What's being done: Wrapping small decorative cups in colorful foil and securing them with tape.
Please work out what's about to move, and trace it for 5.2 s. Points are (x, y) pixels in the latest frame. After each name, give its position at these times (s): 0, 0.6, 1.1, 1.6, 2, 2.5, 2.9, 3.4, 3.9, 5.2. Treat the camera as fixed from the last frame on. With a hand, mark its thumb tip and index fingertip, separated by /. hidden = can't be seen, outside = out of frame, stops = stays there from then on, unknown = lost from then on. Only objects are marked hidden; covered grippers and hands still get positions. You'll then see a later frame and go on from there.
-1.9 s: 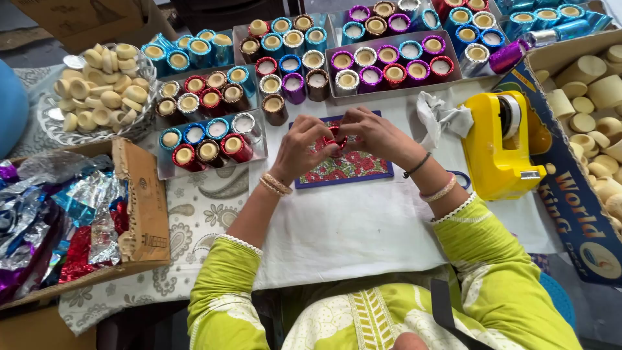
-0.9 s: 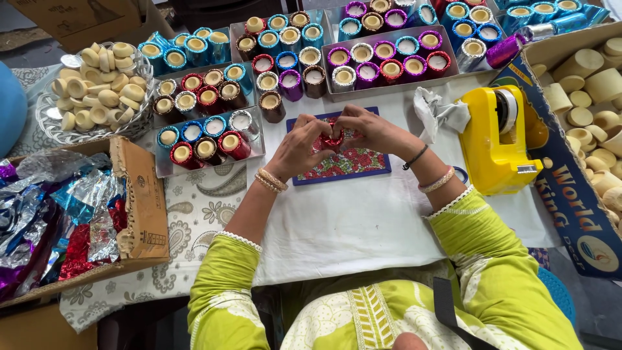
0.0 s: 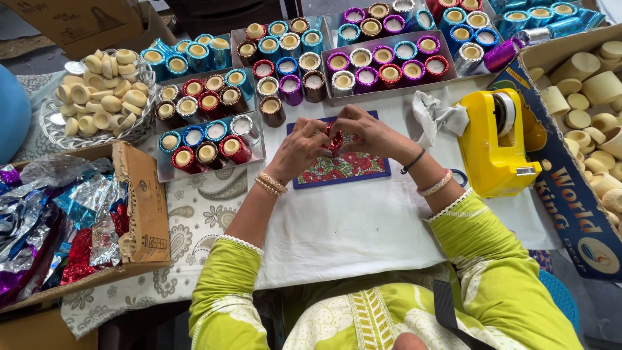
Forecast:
right hand: (340, 154)/(332, 137) (339, 150)/(335, 139) (341, 120)/(333, 116) (331, 135)/(335, 128) (339, 157)/(338, 144) (344, 151)/(339, 140) (345, 152)/(338, 144) (345, 151)/(338, 141) (350, 115)/(346, 113) (335, 132)/(341, 128)

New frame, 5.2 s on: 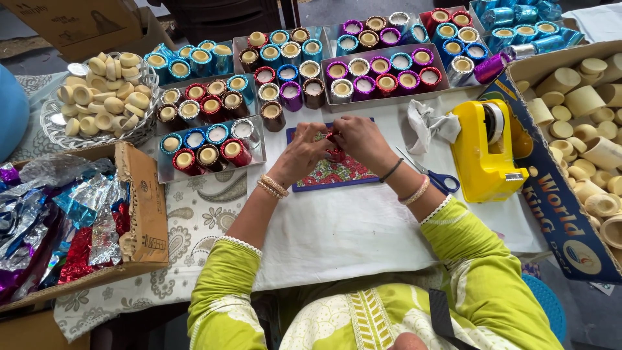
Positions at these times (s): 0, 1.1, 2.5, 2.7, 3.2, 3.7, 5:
left hand: (326, 155)/(332, 146) (330, 158)/(330, 146) (323, 157)/(324, 131) (324, 156)/(325, 131) (301, 132)/(300, 124) (137, 83)/(137, 79) (95, 90)/(94, 85)
right hand: (334, 136)/(339, 132) (347, 156)/(340, 146) (332, 134)/(331, 128) (333, 133)/(335, 128) (370, 94)/(373, 115) (355, 139)/(368, 141) (356, 141)/(366, 141)

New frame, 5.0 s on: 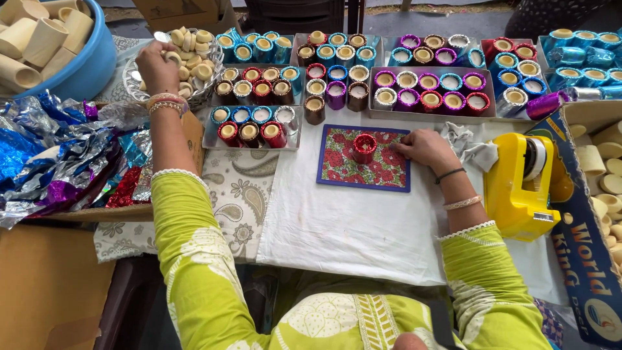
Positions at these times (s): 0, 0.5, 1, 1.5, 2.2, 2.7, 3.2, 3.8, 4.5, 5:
round wooden lid: (172, 58) (297, 84) (363, 131) (366, 141) hidden hidden hidden hidden hidden hidden
small white disc: hidden hidden hidden hidden hidden hidden hidden (356, 122) (364, 133) (363, 141)
white wiping cloth: (469, 147) (469, 147) (469, 147) (469, 147) (469, 147) (469, 147) (469, 147) (443, 150) (430, 140) (441, 135)
left hand: (173, 56)/(173, 51) (305, 92)/(307, 75) (365, 144)/(375, 123) (367, 150)/(367, 119) (189, 50)/(196, 45) (184, 76)/(180, 78) (227, 59)/(226, 58) (355, 135)/(360, 111) (362, 147)/(366, 124) (361, 156)/(367, 133)
right hand: (393, 147)/(403, 150) (393, 145)/(406, 148) (393, 145)/(405, 149) (393, 143)/(403, 149) (392, 147)/(401, 148) (393, 146)/(403, 148) (395, 148)/(405, 146) (432, 124)/(430, 119) (403, 116)/(401, 113) (373, 137)/(374, 128)

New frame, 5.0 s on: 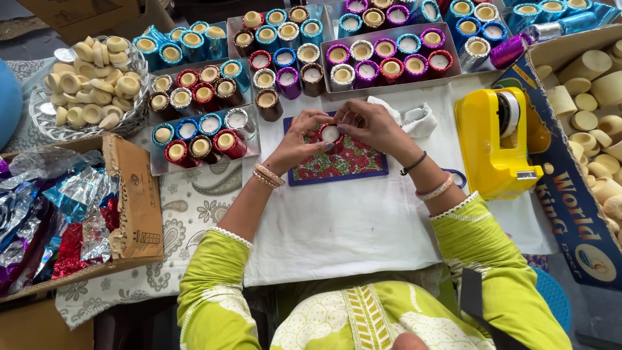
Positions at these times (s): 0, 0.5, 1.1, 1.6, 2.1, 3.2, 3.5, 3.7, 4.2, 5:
red foil-wrapped cup: (330, 139) (331, 140) (335, 139) (333, 138) (338, 131) (334, 137) (334, 135) (335, 135) (307, 117) (297, 104)
small white disc: (330, 134) (330, 136) (334, 136) (333, 136) (338, 130) (335, 135) (335, 133) (336, 134) (306, 111) (295, 98)
left hand: (331, 150)/(333, 124) (317, 143)/(326, 136) (323, 145)/(327, 140) (311, 141)/(325, 122) (335, 147)/(337, 131) (341, 151)/(337, 107) (341, 150)/(332, 102) (340, 151)/(331, 102) (322, 126)/(290, 83) (309, 115)/(281, 79)
right hand: (340, 128)/(339, 118) (342, 126)/(338, 122) (346, 133)/(339, 129) (336, 143)/(337, 121) (345, 145)/(336, 112) (349, 143)/(336, 123) (348, 125)/(338, 118) (353, 118)/(342, 121) (355, 107)/(344, 114) (349, 108)/(342, 110)

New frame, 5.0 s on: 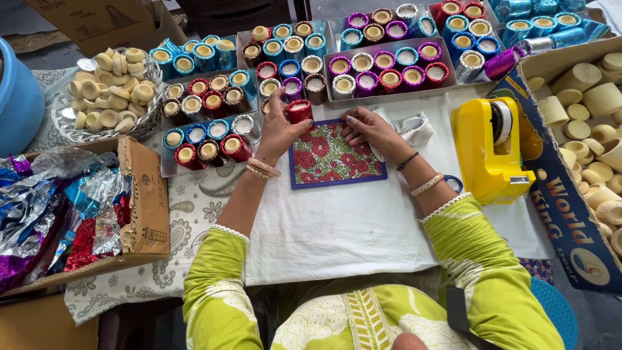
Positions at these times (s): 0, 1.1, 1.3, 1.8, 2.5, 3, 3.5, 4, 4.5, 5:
white wiping cloth: (411, 128) (411, 128) (411, 128) (411, 128) (411, 128) (411, 128) (411, 128) (399, 127) (391, 125) (337, 134)
bare wooden cup: hidden hidden hidden hidden hidden hidden outside (366, 124) (339, 144) (341, 149)
left hand: (311, 123)/(285, 89) (305, 122)/(291, 85) (305, 122)/(292, 85) (321, 128)/(312, 104) (352, 160)/(349, 139) (345, 158)/(346, 142) (346, 157)/(347, 143) (348, 154)/(347, 126) (351, 159)/(348, 134) (353, 161)/(350, 138)
right hand: (349, 118)/(343, 119) (335, 133)/(337, 115) (333, 147)/(336, 118) (343, 154)/(339, 125) (485, 36)/(484, 34) outside outside (360, 146)/(353, 109) (393, 128)/(406, 103) (357, 133)/(349, 123)

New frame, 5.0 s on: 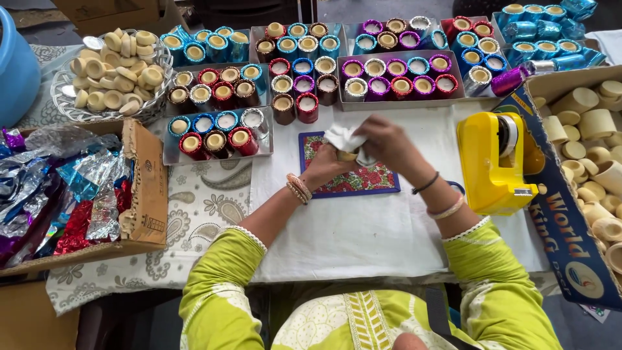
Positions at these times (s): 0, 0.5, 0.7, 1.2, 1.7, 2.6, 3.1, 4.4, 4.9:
white wiping cloth: (348, 141) (339, 147) (346, 149) (344, 156) (359, 143) (415, 122) (393, 127) stops
bare wooden cup: (347, 156) (338, 156) (342, 156) (343, 167) (355, 161) (334, 141) (328, 133) stops
dark red foil sheet: hidden hidden hidden hidden hidden hidden hidden (26, 200) (10, 201)
left hand: (358, 168)/(356, 146) (352, 159)/(350, 139) (351, 160)/(351, 139) (365, 175)/(363, 143) (364, 169)/(363, 142) (350, 153)/(340, 125) (297, 169)/(290, 154) (45, 208)/(30, 209) outside
right hand: (365, 141)/(359, 131) (355, 159)/(345, 147) (361, 150)/(354, 146) (358, 149)/(358, 148) (384, 140)/(370, 128) (414, 117)/(428, 111) (401, 143)/(397, 123) (392, 133)/(403, 117) (394, 131)/(404, 116)

